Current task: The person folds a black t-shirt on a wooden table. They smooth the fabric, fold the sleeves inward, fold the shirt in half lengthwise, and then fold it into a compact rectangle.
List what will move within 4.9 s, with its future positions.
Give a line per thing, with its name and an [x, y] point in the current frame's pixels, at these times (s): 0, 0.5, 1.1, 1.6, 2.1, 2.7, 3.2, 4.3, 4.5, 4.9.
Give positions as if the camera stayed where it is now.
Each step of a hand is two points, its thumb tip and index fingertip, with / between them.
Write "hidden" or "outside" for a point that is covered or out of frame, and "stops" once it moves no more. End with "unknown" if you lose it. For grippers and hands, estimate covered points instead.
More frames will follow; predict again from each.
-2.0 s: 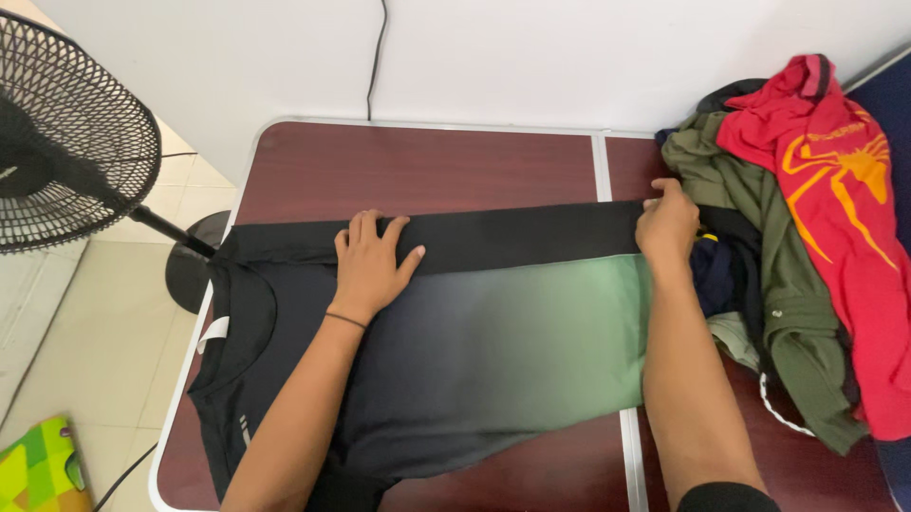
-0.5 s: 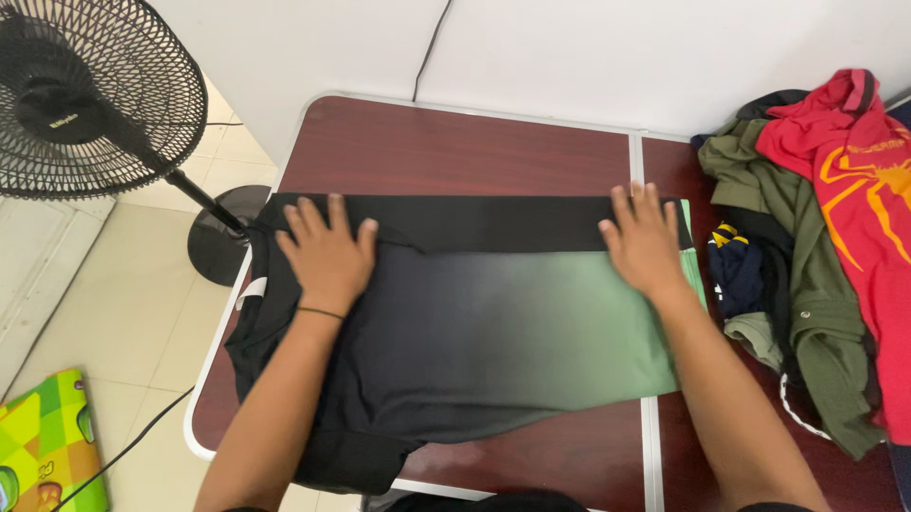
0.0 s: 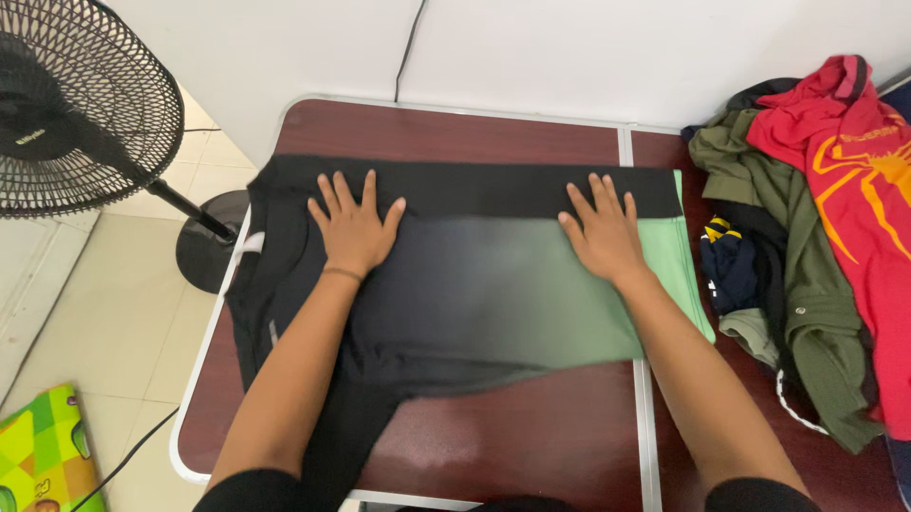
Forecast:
black and green gradient t-shirt: [463, 280] [458, 231] [448, 230] [450, 236] [447, 231] [452, 233] [452, 234] [462, 227] [460, 228] [451, 214]
left hand: [401, 203]/[368, 171] [397, 163]/[362, 137] [600, 234]/[603, 209] [601, 232]/[606, 206] [591, 238]/[600, 209] [579, 272]/[583, 236] [567, 267]/[572, 241] [404, 171]/[376, 136] [401, 167]/[377, 133] [356, 223]/[336, 185]
right hand: [564, 218]/[573, 187] [617, 199]/[628, 172] [635, 257]/[680, 221] [656, 258]/[685, 223] [675, 291]/[687, 292] [653, 320]/[661, 310] [692, 277]/[672, 286] [548, 195]/[564, 160] [549, 194]/[565, 160] [449, 245]/[450, 221]

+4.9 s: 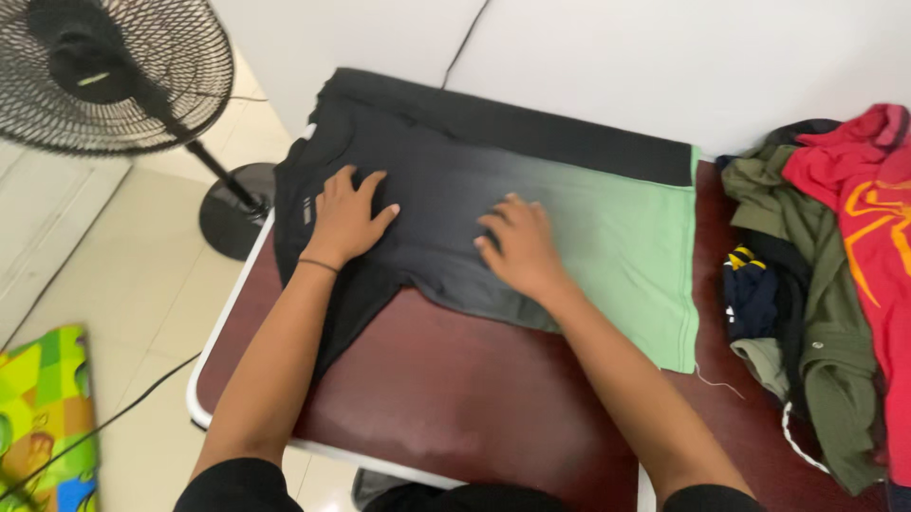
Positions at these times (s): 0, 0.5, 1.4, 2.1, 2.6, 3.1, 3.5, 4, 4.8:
black and green gradient t-shirt: [487, 213] [481, 226] [468, 223] [463, 223] [460, 219] [461, 220] [463, 212] stops
left hand: [395, 211]/[381, 173] [340, 257]/[307, 205] [291, 242]/[280, 223] [260, 246]/[286, 231] [284, 256]/[290, 242] [286, 237]/[284, 227] [282, 226]/[282, 222] [315, 226]/[309, 208] [312, 223]/[310, 212]
right hand: [482, 243]/[485, 220] [410, 294]/[409, 263] [332, 309]/[337, 295] [337, 322]/[323, 304] [351, 281]/[327, 281] [367, 255]/[367, 248] [396, 206]/[396, 185] [356, 271]/[359, 232] [392, 275]/[385, 265]

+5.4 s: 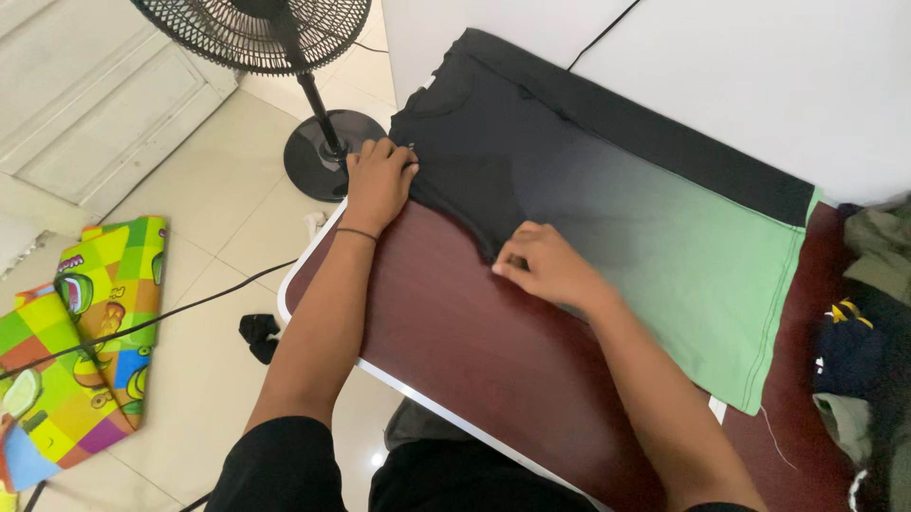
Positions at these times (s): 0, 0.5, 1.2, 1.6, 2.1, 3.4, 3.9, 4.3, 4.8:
left hand: [416, 168]/[412, 162] [418, 171]/[414, 163] [388, 154]/[399, 135] [383, 162]/[393, 131] [373, 170]/[392, 149] [456, 210]/[469, 178] [506, 206]/[517, 186] [509, 211]/[518, 176] [511, 212]/[523, 173]
right hand: [497, 270]/[501, 269] [467, 198]/[454, 181] [466, 198]/[470, 171] [465, 198]/[467, 171] [454, 200]/[453, 172] [534, 254]/[542, 217] [575, 265]/[588, 232] [543, 224]/[561, 196] [703, 323]/[746, 310]

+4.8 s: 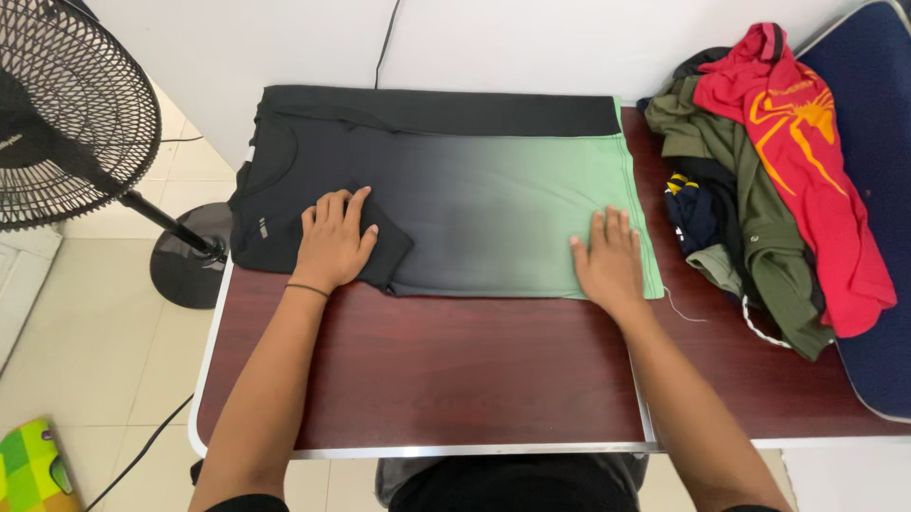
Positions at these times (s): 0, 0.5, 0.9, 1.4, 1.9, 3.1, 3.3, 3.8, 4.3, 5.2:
left hand: [373, 229]/[363, 190] [429, 206]/[437, 175] [441, 194]/[438, 163] [440, 190]/[438, 166] [455, 223]/[448, 185] [438, 181]/[422, 143] [489, 197]/[481, 160] [484, 193]/[481, 165] [350, 240]/[352, 229] [353, 243]/[345, 230]
right hand: [574, 239]/[600, 211] [479, 219]/[489, 186] [496, 205]/[508, 175] [579, 208]/[600, 181] [570, 246]/[585, 210] [561, 181]/[579, 152] [518, 184]/[528, 154] [580, 195]/[593, 168] [549, 250]/[551, 226] [464, 258]/[465, 225]

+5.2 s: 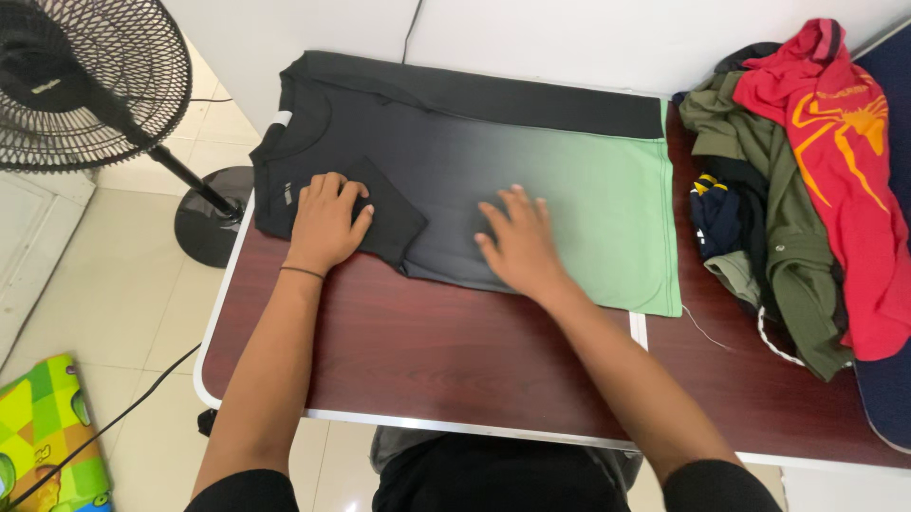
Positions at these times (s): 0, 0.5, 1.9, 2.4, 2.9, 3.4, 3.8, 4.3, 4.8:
left hand: [370, 210]/[363, 195] [403, 244]/[370, 193] [325, 238]/[337, 224] [324, 227]/[337, 219] [371, 212]/[361, 183] [359, 181]/[353, 181] [343, 191]/[342, 182] [408, 178]/[388, 184] [372, 205]/[349, 183]
right hand: [481, 237]/[485, 203] [430, 241]/[447, 203] [635, 309]/[611, 281] [663, 270]/[655, 259] [649, 213]/[646, 192] [662, 190]/[655, 172] [665, 196]/[672, 183] [682, 183]/[686, 181] [679, 187]/[685, 184]

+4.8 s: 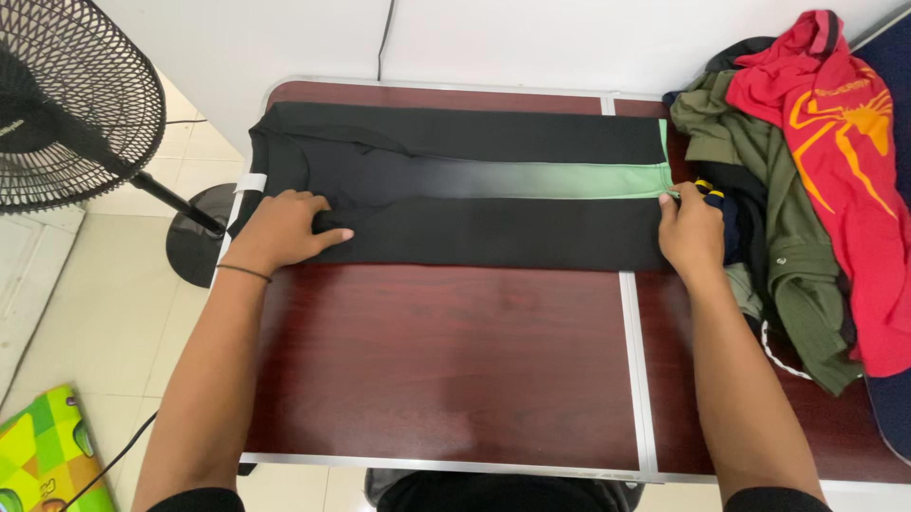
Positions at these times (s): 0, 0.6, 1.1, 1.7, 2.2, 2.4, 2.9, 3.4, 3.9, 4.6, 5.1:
left hand: [347, 235]/[324, 214] [323, 226]/[311, 210] [415, 201]/[404, 182] [427, 195]/[419, 194] [424, 196]/[414, 192] [419, 200]/[409, 195] [409, 196]/[400, 193] [409, 197]/[400, 179] [406, 193]/[400, 189] [409, 191]/[401, 173] [432, 219]/[422, 186]
right hand: [665, 198]/[672, 193] [659, 201]/[672, 191] [629, 205]/[638, 183] [636, 200]/[641, 198] [637, 208]/[640, 196] [636, 209]/[642, 197] [641, 203]/[644, 204] [651, 189]/[652, 188] [646, 220]/[659, 200] [659, 210]/[670, 210] [655, 215]/[663, 202]

